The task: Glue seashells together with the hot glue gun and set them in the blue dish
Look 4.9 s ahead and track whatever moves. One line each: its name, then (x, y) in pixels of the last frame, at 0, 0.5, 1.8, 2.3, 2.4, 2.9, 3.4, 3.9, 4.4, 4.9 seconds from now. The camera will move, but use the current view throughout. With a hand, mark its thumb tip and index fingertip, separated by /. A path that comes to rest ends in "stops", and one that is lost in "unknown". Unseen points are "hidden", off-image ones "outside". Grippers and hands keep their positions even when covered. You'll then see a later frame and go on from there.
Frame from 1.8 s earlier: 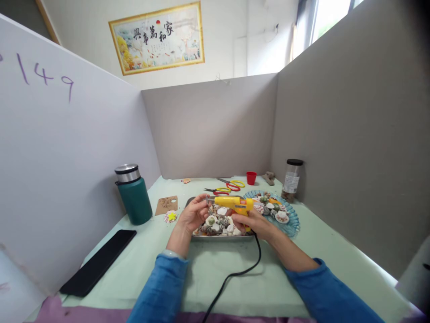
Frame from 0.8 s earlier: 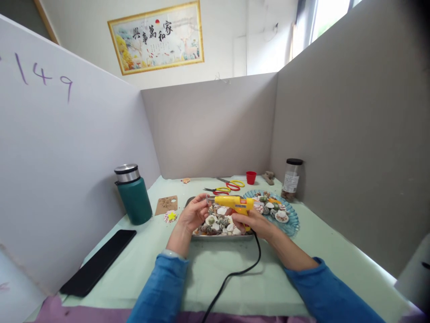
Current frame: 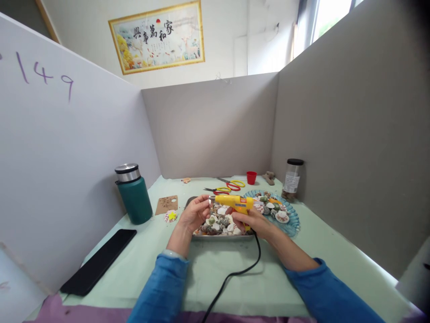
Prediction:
yellow hot glue gun: (239, 204) (238, 205) (239, 203) (239, 204) (238, 205) (236, 206) (237, 203) (225, 213) (226, 216) (228, 220)
small white seashell: (208, 197) (208, 198) (209, 200) (209, 199) (208, 199) (208, 201) (209, 201) (203, 197) (199, 195) (200, 195)
greenish round seashell: (212, 221) (212, 221) (212, 221) (212, 221) (212, 221) (212, 221) (212, 221) (212, 221) (212, 209) (213, 198)
left hand: (211, 202)/(210, 198) (209, 201)/(209, 197) (210, 201)/(210, 199) (210, 201)/(210, 199) (210, 201)/(210, 198) (210, 202)/(210, 200) (211, 202)/(210, 200) (205, 198)/(204, 196) (201, 196)/(200, 194) (202, 195)/(201, 194)
right hand: (232, 215)/(228, 215) (232, 216)/(228, 216) (232, 214)/(228, 215) (232, 214)/(228, 215) (232, 215)/(228, 217) (232, 215)/(227, 215) (232, 211)/(228, 212) (228, 218)/(229, 212) (211, 220)/(211, 220) (214, 196)/(211, 194)

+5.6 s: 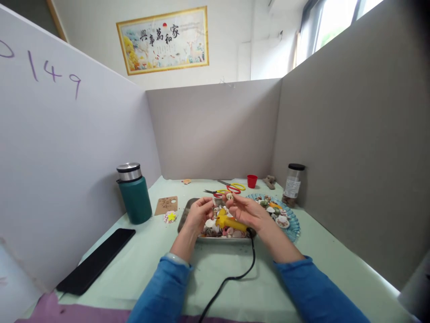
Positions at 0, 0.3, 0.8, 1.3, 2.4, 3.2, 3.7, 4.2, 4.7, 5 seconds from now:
greenish round seashell: (228, 198) (224, 199) (224, 201) (220, 200) stops
right hand: (230, 195)/(228, 193) (227, 197)/(225, 197) (226, 196)/(223, 198) (222, 200)/(223, 196) (219, 205)/(222, 200) (219, 206)/(222, 201) (219, 207)/(222, 202) (219, 206)/(223, 202) (221, 203)/(224, 197) (221, 204)/(221, 197)

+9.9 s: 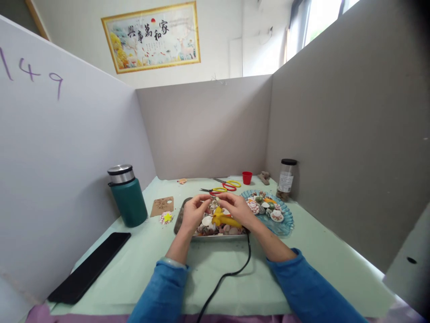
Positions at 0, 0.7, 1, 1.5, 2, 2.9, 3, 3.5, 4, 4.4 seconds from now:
yellow hot glue gun: (226, 220) (226, 220) (226, 220) (226, 220) (226, 220) (226, 220) (226, 220) (226, 220) (223, 219) (234, 192)
small white seashell: (213, 198) (212, 200) (212, 202) (213, 200) (214, 201) (252, 186) (250, 189) hidden hidden hidden
greenish round seashell: (214, 201) (212, 201) (212, 204) (213, 203) (214, 204) (252, 189) (250, 191) hidden hidden hidden
left hand: (212, 200)/(212, 199) (213, 203)/(211, 202) (213, 206)/(211, 204) (217, 204)/(214, 202) (215, 202)/(211, 202) (210, 199)/(208, 202) (210, 199)/(208, 202) (210, 199)/(208, 202) (192, 194)/(190, 198) (189, 212)/(193, 213)
right hand: (219, 201)/(216, 199) (221, 197)/(218, 204) (216, 205)/(214, 200) (218, 204)/(214, 200) (216, 207)/(213, 200) (252, 193)/(250, 189) (252, 193)/(248, 190) (256, 189)/(253, 189) (227, 226)/(228, 218) (230, 204)/(229, 197)

